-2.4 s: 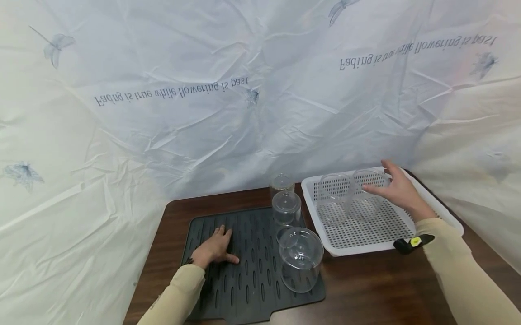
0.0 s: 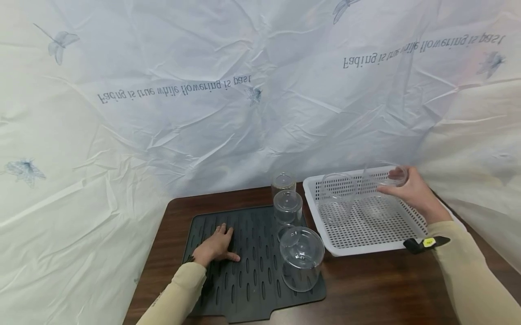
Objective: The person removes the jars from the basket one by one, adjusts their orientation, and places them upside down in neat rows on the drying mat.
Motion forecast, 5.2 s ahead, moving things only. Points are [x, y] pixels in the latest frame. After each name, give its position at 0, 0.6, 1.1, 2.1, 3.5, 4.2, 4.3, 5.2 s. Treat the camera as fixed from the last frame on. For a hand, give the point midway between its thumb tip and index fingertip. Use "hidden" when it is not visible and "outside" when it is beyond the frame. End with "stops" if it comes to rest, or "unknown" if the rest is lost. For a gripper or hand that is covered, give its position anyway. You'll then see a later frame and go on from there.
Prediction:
clear plastic jar: [380, 191] [387, 184] [386, 184] [363, 182] [329, 179] [307, 184] [304, 186] [287, 192]
left hand: [237, 246] [235, 246] [236, 245] [236, 245] [251, 203] [269, 188] [271, 186] [278, 184]
right hand: [391, 178] [396, 173] [389, 170] [365, 173] [332, 180] [310, 187] [308, 188] [291, 195]

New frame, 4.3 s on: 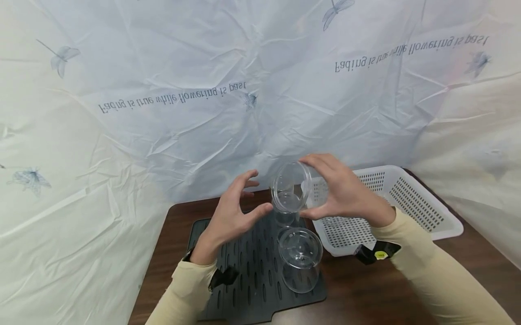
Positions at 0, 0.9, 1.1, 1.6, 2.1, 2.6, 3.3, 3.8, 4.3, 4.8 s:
clear plastic jar: [299, 187] [283, 193] [281, 195] [280, 195] [282, 196] [292, 192] [292, 191] [292, 188] [295, 189] [297, 187]
left hand: [267, 187] [274, 186] [278, 188] [281, 189] [280, 189] [276, 188] [271, 186] stops
right hand: [303, 189] [287, 196] [285, 196] [281, 198] [284, 199] [306, 188] [322, 176] stops

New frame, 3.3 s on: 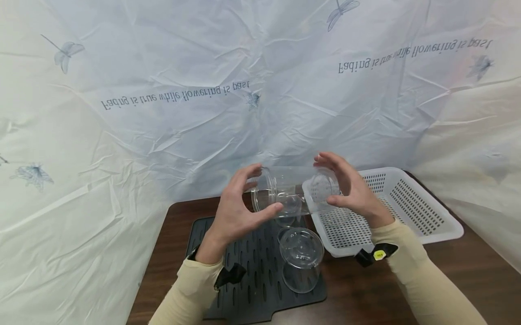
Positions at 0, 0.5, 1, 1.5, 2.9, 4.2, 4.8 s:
clear plastic jar: [295, 190] [295, 187] [298, 188] [299, 186] [291, 173] [272, 171] [260, 176]
left hand: [274, 185] [272, 184] [273, 185] [272, 184] [240, 241] stops
right hand: [324, 176] [324, 178] [324, 179] [326, 176] [319, 159] [290, 155] [272, 159]

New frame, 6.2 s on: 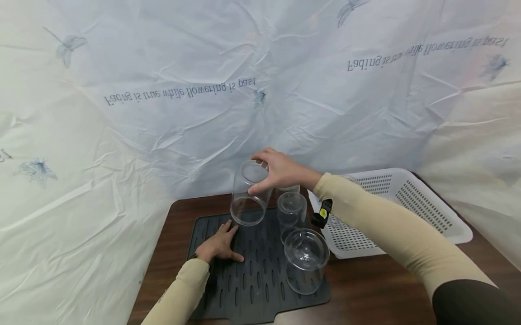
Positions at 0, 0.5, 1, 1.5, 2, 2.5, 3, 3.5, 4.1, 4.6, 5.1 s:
clear plastic jar: [251, 193] [251, 199] [251, 205] [254, 212] [256, 215] [258, 217] stops
right hand: [250, 175] [246, 183] [245, 190] [247, 197] [248, 201] [249, 204] [251, 208] [252, 210] [253, 209] [252, 203] unknown

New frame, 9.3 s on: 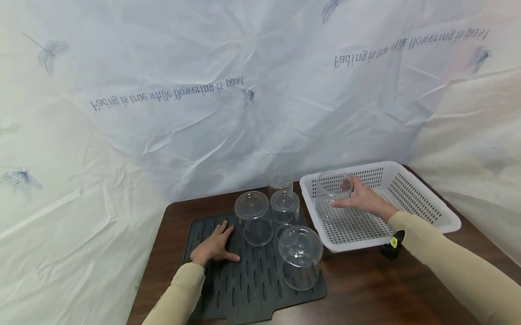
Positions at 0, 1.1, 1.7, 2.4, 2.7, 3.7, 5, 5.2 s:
clear plastic jar: [333, 196] [337, 194] [344, 190] [350, 182] [347, 178] [335, 172] [319, 171] [317, 170]
right hand: [342, 193] [346, 192] [352, 182] [356, 173] [353, 170] [343, 168] [326, 167] [324, 168]

